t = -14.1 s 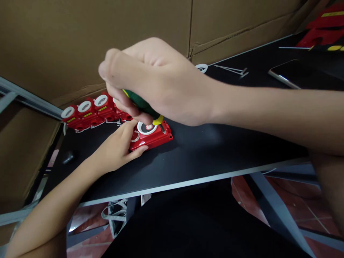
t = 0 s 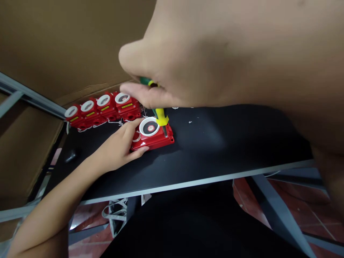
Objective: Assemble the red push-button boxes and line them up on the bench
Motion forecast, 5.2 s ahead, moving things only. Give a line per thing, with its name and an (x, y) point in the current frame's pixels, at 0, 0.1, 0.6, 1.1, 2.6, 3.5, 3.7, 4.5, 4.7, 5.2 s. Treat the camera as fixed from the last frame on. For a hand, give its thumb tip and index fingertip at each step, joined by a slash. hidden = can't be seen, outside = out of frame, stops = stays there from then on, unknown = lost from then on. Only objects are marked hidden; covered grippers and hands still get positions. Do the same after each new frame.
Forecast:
green and yellow screwdriver: (159, 109) (159, 109) (147, 107) hidden (205, 101) (223, 104) stops
red push-button box with white ring: (152, 134) (152, 134) (152, 135) (151, 134) (145, 128) stops
white cord with small clip: (186, 105) (186, 105) (186, 105) (186, 105) (186, 105) (166, 126) (164, 137) (165, 142) (165, 142) (161, 147)
left hand: (148, 148)/(146, 121) (148, 148)/(146, 121) (148, 148)/(145, 120) (148, 147)/(147, 122) (140, 140)/(136, 114) (142, 158)/(156, 149) (147, 161)/(162, 151) (149, 155)/(155, 155) (148, 150)/(147, 154) (148, 150)/(150, 150)
right hand: (139, 71)/(154, 56) (138, 55)/(156, 55) (128, 98)/(125, 71) unknown

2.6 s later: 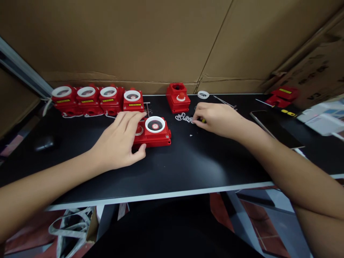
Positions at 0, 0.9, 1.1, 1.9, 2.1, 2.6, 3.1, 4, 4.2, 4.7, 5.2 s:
green and yellow screwdriver: (203, 120) (222, 127) stops
white cord with small clip: (188, 120) (179, 133) (174, 143) (173, 148) (172, 148) (169, 152) (166, 154) (163, 157) stops
small silver screw: (191, 135) (191, 135) (191, 135) (191, 135) (191, 135) (191, 135) (187, 138) (171, 155) (168, 157) (165, 158) hidden
left hand: (141, 141)/(145, 115) (144, 161)/(167, 153) (149, 164)/(170, 156) (153, 158)/(162, 159) (155, 153)/(155, 156) (154, 153)/(159, 153) (157, 156)/(160, 157) (158, 157)/(156, 157) (160, 158)/(158, 157) stops
right hand: (195, 120)/(196, 123) (183, 137)/(187, 137) (175, 149)/(181, 146) (185, 148)/(188, 149) (190, 141)/(194, 144) (195, 141)/(194, 139) (190, 138)/(191, 142) (170, 164)/(179, 157) (167, 169)/(175, 159) (165, 175)/(172, 160) (163, 170)/(172, 162)

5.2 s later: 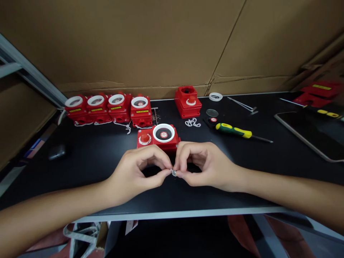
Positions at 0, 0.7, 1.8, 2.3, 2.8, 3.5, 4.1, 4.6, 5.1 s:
green and yellow screwdriver: (241, 133) (241, 133) (241, 133) (241, 133) (241, 133) (241, 133) (241, 133) (242, 134) (272, 129)
left hand: (172, 173)/(169, 172) (174, 175)/(167, 170) (172, 174)/(166, 172) (172, 173)/(167, 170) (174, 175)/(172, 170) (181, 178)/(172, 176) (181, 181)/(172, 176) (180, 171)/(165, 173) (179, 175)/(160, 169)
right hand: (174, 185)/(183, 176) (176, 178)/(186, 177) (175, 185)/(185, 178) (174, 182)/(186, 178) (174, 187)/(176, 172) (176, 175)/(179, 182) (174, 178)/(179, 177) (221, 132)/(229, 121) (256, 131)/(256, 122)

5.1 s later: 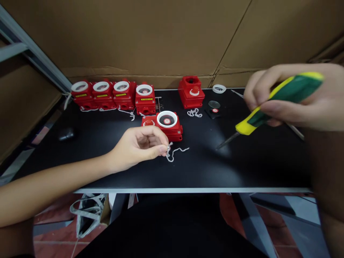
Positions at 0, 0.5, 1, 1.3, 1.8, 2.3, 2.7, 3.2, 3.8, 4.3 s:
green and yellow screwdriver: (266, 113) (233, 124) (228, 128) (216, 136) (202, 147) (207, 144) (223, 136) (222, 134) stops
white cord with small clip: (173, 153) (172, 151) (171, 151) (169, 148) (172, 148) (172, 150) (181, 150) stops
small silver screw: (168, 148) (168, 145) (167, 143) (164, 138) (166, 140) (170, 139) (190, 139) (190, 138) stops
left hand: (180, 153)/(162, 150) (176, 151)/(157, 146) (172, 149)/(155, 144) (166, 142)/(155, 141) (167, 144)/(158, 145) (169, 145)/(160, 143) (160, 141)/(164, 115) (162, 142)/(157, 112) (160, 144)/(155, 111) (161, 144)/(156, 112)
right hand: (251, 112)/(253, 109) (224, 131)/(240, 120) (217, 133)/(237, 125) (209, 145)/(206, 133) (194, 148)/(185, 150) (201, 145)/(193, 146) (215, 137)/(210, 140) stops

